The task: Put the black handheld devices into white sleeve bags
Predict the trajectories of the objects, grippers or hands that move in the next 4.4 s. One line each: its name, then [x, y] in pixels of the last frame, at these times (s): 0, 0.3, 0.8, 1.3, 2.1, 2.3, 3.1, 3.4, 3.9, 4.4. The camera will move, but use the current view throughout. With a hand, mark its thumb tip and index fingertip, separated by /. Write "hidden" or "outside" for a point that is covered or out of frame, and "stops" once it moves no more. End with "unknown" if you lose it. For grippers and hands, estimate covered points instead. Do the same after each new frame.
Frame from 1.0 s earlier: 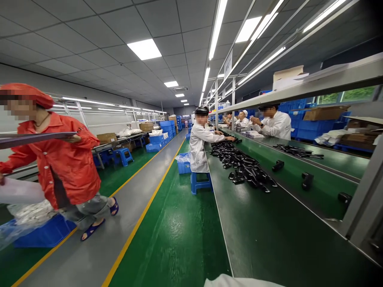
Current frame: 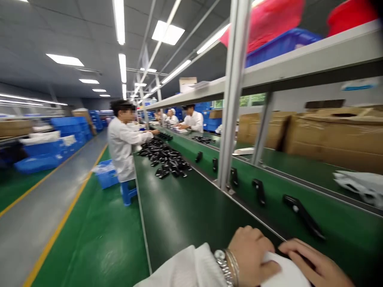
black handheld device: [259, 191] [259, 191] [259, 191] [259, 191] [320, 211] [305, 213] hidden hidden hidden hidden
white sleeve bag: [286, 273] [286, 273] [286, 273] [286, 273] [286, 273] outside [377, 278] outside outside outside
black handheld device: [215, 164] [215, 164] [215, 164] [215, 164] [215, 164] [215, 164] [215, 164] [215, 164] [264, 186] [273, 222]
left hand: [286, 273]/[276, 253] [282, 262]/[280, 254] [284, 257]/[285, 252] [278, 259]/[270, 248] [281, 241]/[280, 251] [278, 241]/[274, 245] [268, 218]/[265, 225] [275, 258]/[268, 245] [274, 236]/[274, 248] [280, 247]/[276, 247]
right hand: [285, 250]/[281, 251] [293, 245]/[286, 250] [300, 245]/[291, 249] [302, 246]/[291, 248] [332, 216]/[330, 204] [312, 211]/[324, 192] [301, 218]/[290, 227] [363, 213]/[357, 216] [279, 192]/[279, 183] [299, 223]/[316, 196]

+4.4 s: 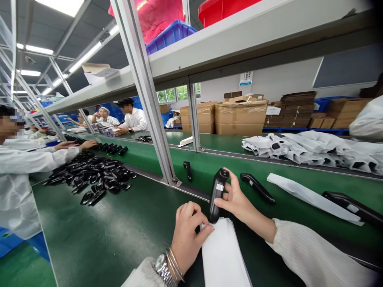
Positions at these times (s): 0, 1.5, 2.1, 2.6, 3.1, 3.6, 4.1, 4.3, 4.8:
white sleeve bag: [223, 254] [247, 206] hidden hidden hidden hidden hidden hidden hidden
left hand: [210, 225]/[206, 228] [194, 205]/[196, 212] [190, 210]/[197, 220] [191, 216]/[199, 223] stops
right hand: [216, 199]/[225, 170] [232, 172]/[229, 180] [217, 205]/[214, 207] [217, 210]/[215, 212] stops

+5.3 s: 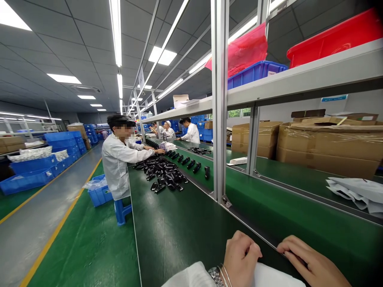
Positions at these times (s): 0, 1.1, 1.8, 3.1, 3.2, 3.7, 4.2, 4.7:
left hand: [254, 243]/[263, 259] [257, 245]/[264, 261] [257, 247]/[264, 261] [259, 247]/[266, 263] [258, 247]/[266, 262] [260, 246]/[266, 263] [259, 249]/[266, 265] [260, 251]/[266, 265]

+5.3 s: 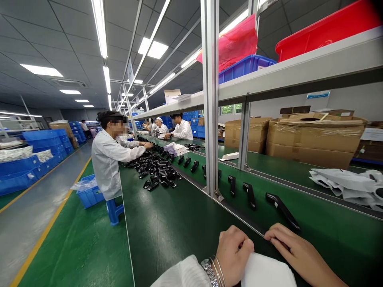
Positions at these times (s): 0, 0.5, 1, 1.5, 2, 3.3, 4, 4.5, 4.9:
black handheld device: [250, 195] [250, 195] [250, 195] [250, 195] [308, 206] hidden hidden hidden hidden
white sleeve bag: [268, 272] [268, 272] [268, 272] [268, 272] [281, 284] [311, 276] outside stops
black handheld device: [219, 176] [219, 176] [219, 176] [219, 176] [219, 176] [219, 176] [291, 203] [274, 224] hidden
white sleeve bag: hidden hidden hidden hidden hidden outside [281, 286] outside [278, 276]
left hand: [249, 240]/[255, 254] [250, 237]/[256, 252] [252, 236]/[256, 252] [252, 253]/[245, 246] [252, 240]/[256, 249] [244, 222]/[244, 231] [256, 238]/[257, 251] [260, 249]/[262, 253] [247, 226]/[246, 232]
right hand: [271, 239]/[268, 244] [273, 236]/[269, 242] [275, 235]/[270, 241] [289, 223]/[279, 219] [299, 210]/[303, 200] [274, 219]/[271, 231] [294, 209]/[293, 199] [271, 223]/[279, 202] [262, 243]/[261, 249]

